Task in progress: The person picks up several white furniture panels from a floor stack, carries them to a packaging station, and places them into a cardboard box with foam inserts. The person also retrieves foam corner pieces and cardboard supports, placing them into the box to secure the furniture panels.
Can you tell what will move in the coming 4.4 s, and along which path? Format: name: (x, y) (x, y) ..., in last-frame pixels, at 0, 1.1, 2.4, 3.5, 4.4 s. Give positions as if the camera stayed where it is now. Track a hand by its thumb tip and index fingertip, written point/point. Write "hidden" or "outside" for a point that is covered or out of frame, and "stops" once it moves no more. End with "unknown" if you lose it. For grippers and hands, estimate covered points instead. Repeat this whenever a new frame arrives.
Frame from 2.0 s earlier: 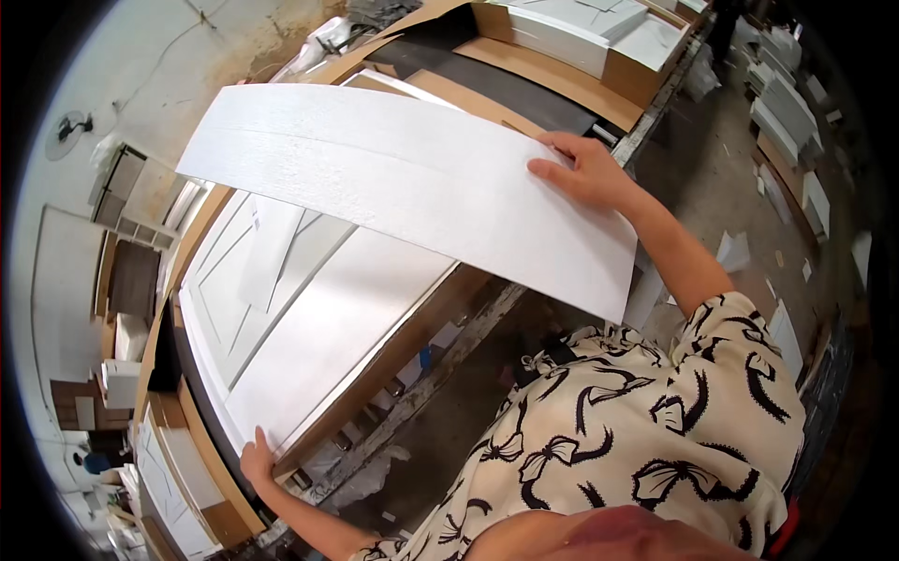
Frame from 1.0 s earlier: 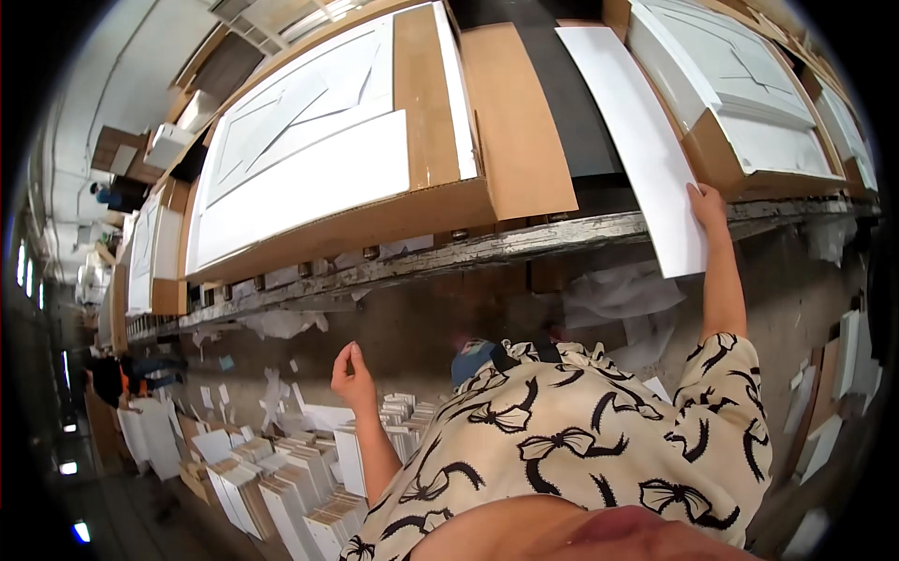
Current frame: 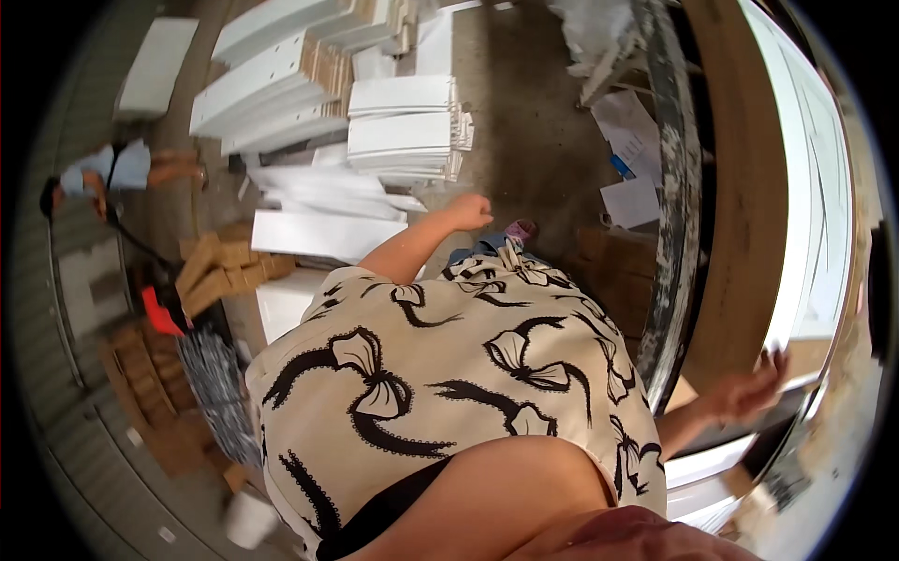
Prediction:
long white drilled panel: (253, 81) (253, 81) (261, 74) (284, 54) (274, 62)
left hand: (492, 217)/(487, 211) (395, 156)/(398, 167) (317, 63)/(327, 77) (335, 51)/(342, 61) outside
right hand: (769, 374)/(787, 355) (498, 42)/(492, 37) outside (338, 17)/(351, 15) outside

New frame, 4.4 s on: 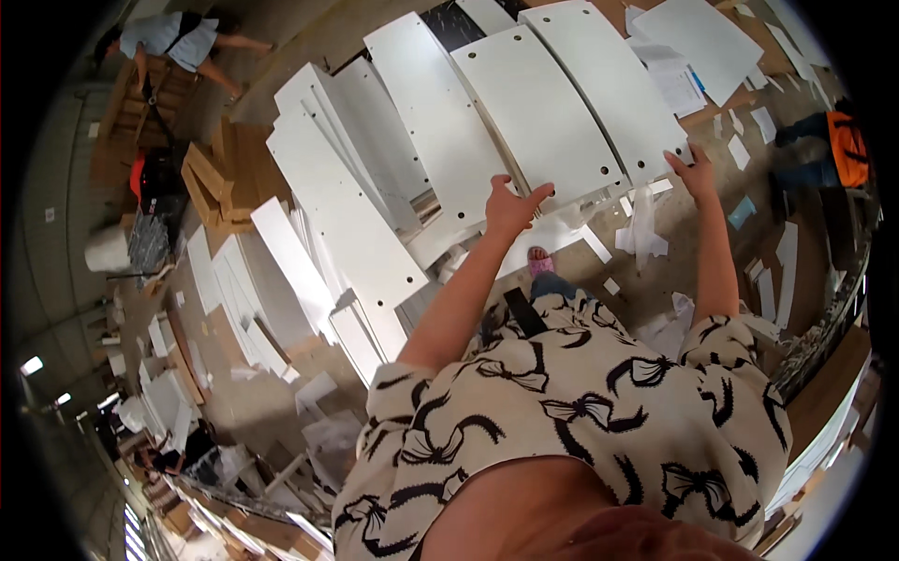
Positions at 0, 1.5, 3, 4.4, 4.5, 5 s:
long white drilled panel: (344, 210) (344, 210) (344, 210) (344, 210) (344, 210) (303, 143)
wide white panel with corner holes: (541, 119) (318, 302) (316, 151) (316, 151) (316, 151) (324, 169)
bunch of narrow grooved white panels: (378, 342) (378, 342) (403, 316) (360, 209) (360, 209) (389, 221)
left hand: (546, 190)/(510, 183) (336, 367)/(335, 362) (413, 356)/(399, 362) (366, 279)/(338, 298) (376, 284)/(387, 306) (405, 296)/(409, 302)
right hand: (668, 156)/(684, 146) (395, 230)/(418, 221) (432, 293)/(450, 276) (358, 126)/(371, 125) (332, 111)/(343, 108) (305, 115)/(306, 85)

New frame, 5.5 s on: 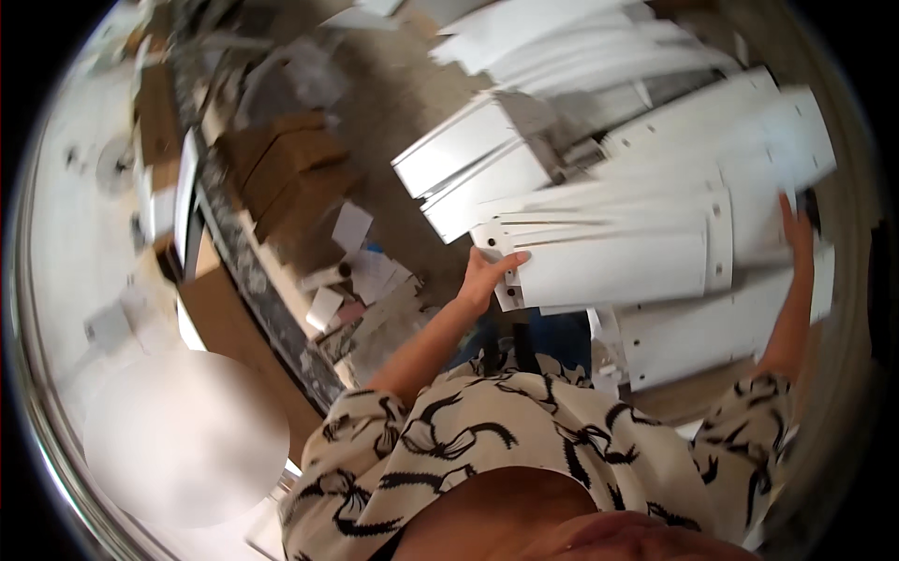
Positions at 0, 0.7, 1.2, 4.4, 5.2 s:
long white drilled panel: (756, 189) (647, 196) (326, 224) (142, 118) (151, 112)
wide white panel with corner holes: (709, 231) (545, 228) (346, 224) (148, 133) (168, 138)
bunch of narrow grooved white panels: (604, 262) (453, 264) (312, 259) (169, 156) (171, 172)
left hand: (521, 256)/(501, 244) (356, 237)/(356, 233) (236, 268)/(244, 252) (153, 188)/(172, 194) (162, 197)/(180, 203)
right hand: (781, 197)/(798, 199) (740, 187)/(749, 210) (546, 181)/(579, 191) (152, 99)/(159, 92) (159, 99)/(164, 95)

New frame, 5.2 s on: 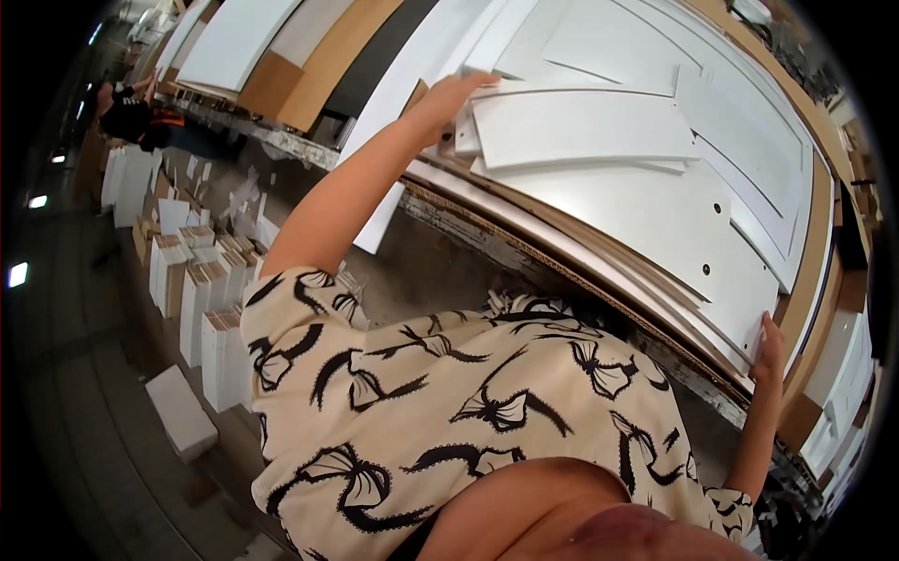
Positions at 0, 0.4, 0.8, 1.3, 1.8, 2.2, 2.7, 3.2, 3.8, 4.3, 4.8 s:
long white drilled panel: (744, 295) (739, 301) (702, 279) (691, 281) (633, 291) stops
wide white panel with corner holes: (618, 217) (614, 197) (623, 209) (600, 205) (600, 205) (582, 188) (557, 167) (546, 170) (531, 162) (531, 176) (596, 199)
second wide white panel with corner holes: hidden hidden hidden hidden hidden hidden hidden (672, 236) (653, 253) stops
bunch of narrow grooved white panels: (583, 129) (582, 112) (565, 116) (577, 115) (567, 180) (619, 213) (729, 309) (703, 296) (707, 295) (708, 290) (692, 292)
left hand: (492, 84)/(473, 91) (451, 165)/(468, 97) (440, 166)/(471, 106) (543, 156)/(556, 67) (524, 198)/(586, 139) (595, 151)/(598, 126) (644, 292)/(642, 267) (614, 292)/(625, 266) (625, 242)/(635, 208) (456, 127)/(404, 105) (546, 175)/(557, 158)
right hand: (767, 313)/(756, 318) (764, 322)/(760, 326) (743, 308)/(744, 314) (713, 304)/(730, 304) (600, 239)/(604, 144) (664, 288)/(671, 204) (743, 378)/(765, 316) (723, 366)/(741, 297) (727, 363)/(745, 293) (729, 363)/(743, 291) (718, 353)/(718, 278)

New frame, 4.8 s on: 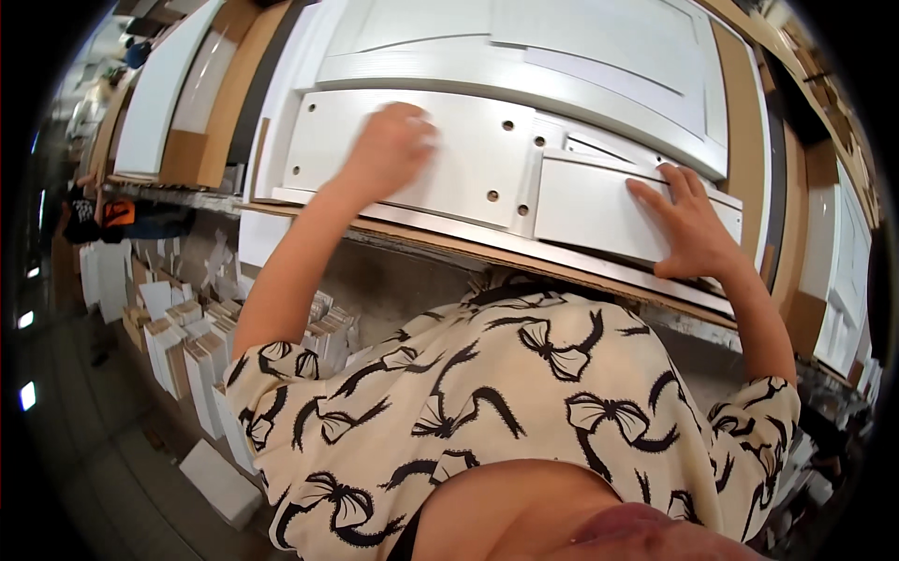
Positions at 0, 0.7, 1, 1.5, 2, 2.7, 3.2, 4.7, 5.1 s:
second wide white panel with corner holes: (531, 175) (524, 129) (515, 125) (515, 125) (515, 125) (515, 125) hidden hidden hidden
bunch of narrow grooved white panels: (618, 208) (657, 202) (644, 196) (609, 195) (601, 203) (598, 234) stops
left hand: (427, 150)/(432, 131) (523, 208)/(518, 199) (543, 209)/(547, 194) (573, 214)/(593, 152) (545, 171)/(527, 124) (310, 310)/(313, 308) (360, 340)/(364, 342) (278, 351)/(283, 352) (236, 324)/(241, 328)
right hand: (670, 261)/(637, 184) (699, 267)/(688, 189) (684, 254)/(669, 179) (637, 246)/(628, 169) (664, 236)/(675, 196) (664, 253)/(662, 228) (407, 330)/(404, 316) (254, 246)/(257, 241) (238, 187)/(245, 179)

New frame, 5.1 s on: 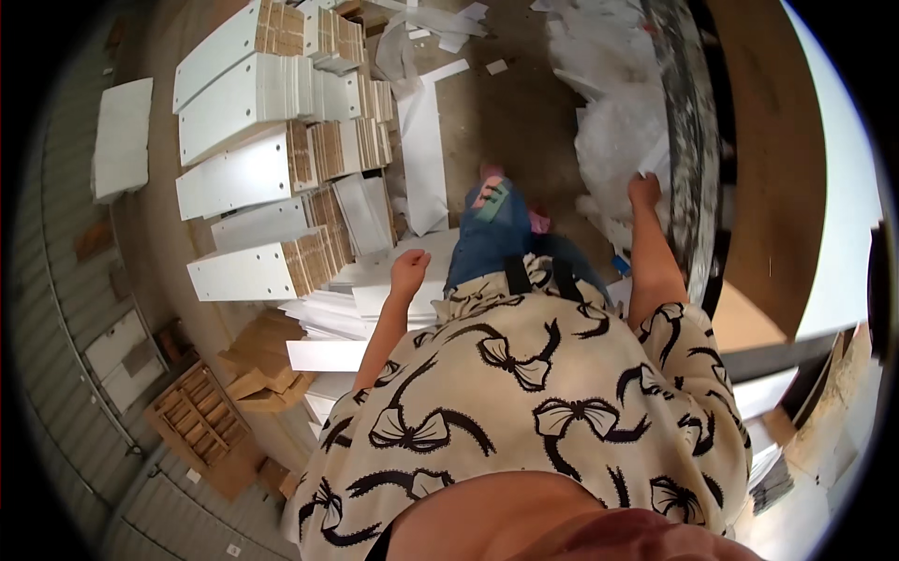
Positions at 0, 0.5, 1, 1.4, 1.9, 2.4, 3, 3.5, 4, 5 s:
white foam strip: hidden hidden (542, 44) (478, 72) (502, 80) (504, 68) outside (740, 144) (729, 452) (725, 471)
white foam strip: hidden hidden hidden hidden (614, 43) (603, 18) outside (728, 245) (570, 457) (683, 506)
left hand: (427, 256)/(422, 255) (415, 122)/(413, 123) (533, 51)/(536, 56) (483, 73)/(487, 81) (510, 81)/(513, 89) (510, 70)/(512, 77) outside (708, 139)/(715, 153) (722, 444)/(724, 443) (718, 476)/(738, 457)
right hand: (636, 170)/(643, 172) (656, 189)/(674, 197) (538, 47)/(541, 50) (628, 23)/(635, 30) (609, 34)/(615, 38) (603, 24)/(604, 14) outside (664, 264)/(704, 296) (529, 455)/(538, 478) (675, 516)/(691, 512)

